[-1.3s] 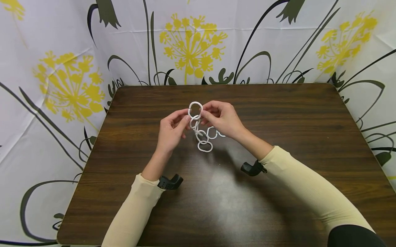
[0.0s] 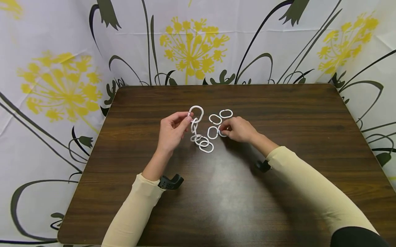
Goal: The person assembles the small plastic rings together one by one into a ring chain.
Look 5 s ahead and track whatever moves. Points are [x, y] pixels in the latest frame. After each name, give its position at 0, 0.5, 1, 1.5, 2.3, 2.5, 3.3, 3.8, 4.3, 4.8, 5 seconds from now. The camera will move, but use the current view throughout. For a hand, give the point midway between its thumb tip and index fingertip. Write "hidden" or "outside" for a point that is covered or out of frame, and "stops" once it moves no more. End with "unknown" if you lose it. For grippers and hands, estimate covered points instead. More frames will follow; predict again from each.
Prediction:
white plastic ring chain: [199, 135] [200, 140] [200, 141] [199, 139] [200, 142] stops
white plastic ring: [196, 114] [197, 121] [198, 121] [197, 120] [198, 123] [199, 123] [200, 123] [200, 125] [199, 126] [198, 127] [196, 128]
white plastic ring: [223, 130] [224, 134] [225, 132] [219, 126] [215, 117] [209, 125] [199, 126] [197, 126] [202, 120] stops
left hand: [184, 116] [186, 123] [186, 123] [185, 122] [186, 125] [187, 125] [188, 127] [188, 128] [187, 128] stops
right hand: [213, 131] [214, 137] [219, 136] [216, 126] [207, 117] [203, 123] [193, 129] [191, 128] [196, 121] stops

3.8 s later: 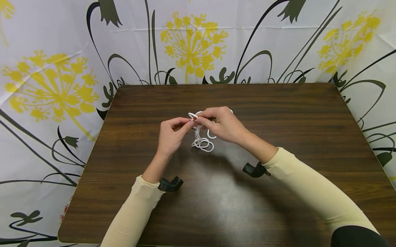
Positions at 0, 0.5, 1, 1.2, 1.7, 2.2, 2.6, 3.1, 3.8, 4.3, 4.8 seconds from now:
white plastic ring: [198, 119] [197, 120] [196, 121] [195, 123] [194, 127] [193, 128] stops
white plastic ring: [194, 116] [199, 110] [200, 108] [199, 109] [194, 115] stops
white plastic ring: [212, 133] [212, 133] [212, 133] [212, 133] [212, 133] [212, 133] [212, 133] [215, 134] [222, 133] [216, 120] [204, 107]
left hand: [186, 122] [185, 121] [183, 122] [183, 124] [180, 119] stops
right hand: [189, 121] [194, 114] [197, 110] [196, 112] [191, 118] [190, 118] [199, 127] [205, 137] [215, 137] [210, 122] [200, 108]

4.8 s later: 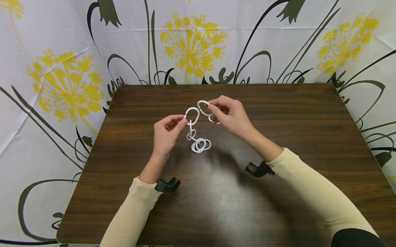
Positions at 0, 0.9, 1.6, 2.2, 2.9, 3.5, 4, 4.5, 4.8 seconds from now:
white plastic ring: [192, 116] [191, 115] [192, 116] [192, 119] [192, 122] stops
white plastic ring: [204, 108] [188, 114] [187, 114] [194, 109] [192, 109] stops
white plastic ring: [214, 119] [214, 119] [214, 119] [214, 119] [214, 119] [214, 119] [213, 116] [217, 122] [219, 126]
right hand: [199, 108] [186, 117] [184, 117] [191, 111] [190, 111] [195, 108] [210, 122] [213, 125] [215, 128]

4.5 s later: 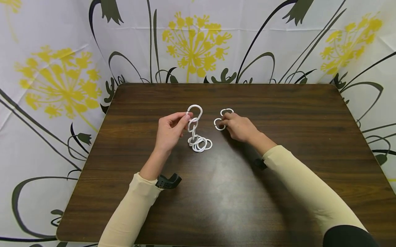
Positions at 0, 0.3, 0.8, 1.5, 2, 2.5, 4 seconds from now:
white plastic ring: [220, 124] [222, 127] [225, 122] [208, 105] [197, 114] [194, 117] [199, 107]
right hand: [216, 127] [217, 129] [218, 126] [204, 107] [194, 116] [192, 119] [196, 107]

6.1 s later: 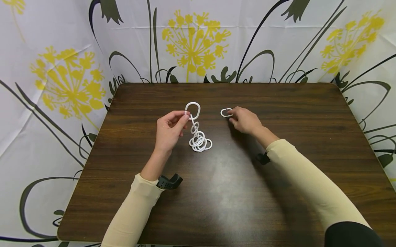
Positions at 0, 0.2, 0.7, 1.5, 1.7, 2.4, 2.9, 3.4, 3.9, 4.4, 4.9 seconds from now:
white plastic ring: [192, 110] [193, 111] [193, 111] [193, 111] [193, 112] [194, 114] [194, 113] [195, 114] [194, 115] [196, 115] [195, 119]
white plastic ring: [226, 113] [226, 113] [228, 119] [221, 107] [215, 103] [194, 109] [191, 111] [191, 112] [194, 106] [194, 105] [193, 109]
right hand: [221, 116] [221, 118] [222, 122] [213, 110] [209, 103] [191, 111] [188, 114] [188, 114] [193, 107] stops

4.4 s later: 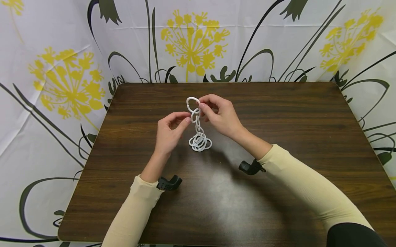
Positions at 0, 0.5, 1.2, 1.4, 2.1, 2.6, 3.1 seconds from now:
white plastic ring chain: [198, 133] [198, 133] [197, 135] [198, 135] [203, 138] [208, 136] [209, 135]
white plastic ring: hidden hidden hidden hidden [192, 138] [208, 137] [206, 136]
white plastic ring: hidden hidden hidden hidden [181, 134] [196, 136] [194, 137]
white plastic ring: hidden hidden hidden hidden [171, 128] [184, 135] [182, 138]
white plastic ring: [196, 115] [195, 119] [189, 119] [188, 120] [168, 126] [172, 134] [169, 137]
white plastic ring: [193, 105] [192, 109] [186, 109] [184, 109] [163, 120] [160, 130] [158, 134]
left hand: [183, 117] [182, 108] [176, 108] [173, 109] [155, 119] [152, 129] [149, 133]
right hand: [191, 106] [190, 108] [205, 143] [206, 146] [234, 141] [250, 136] [258, 134]

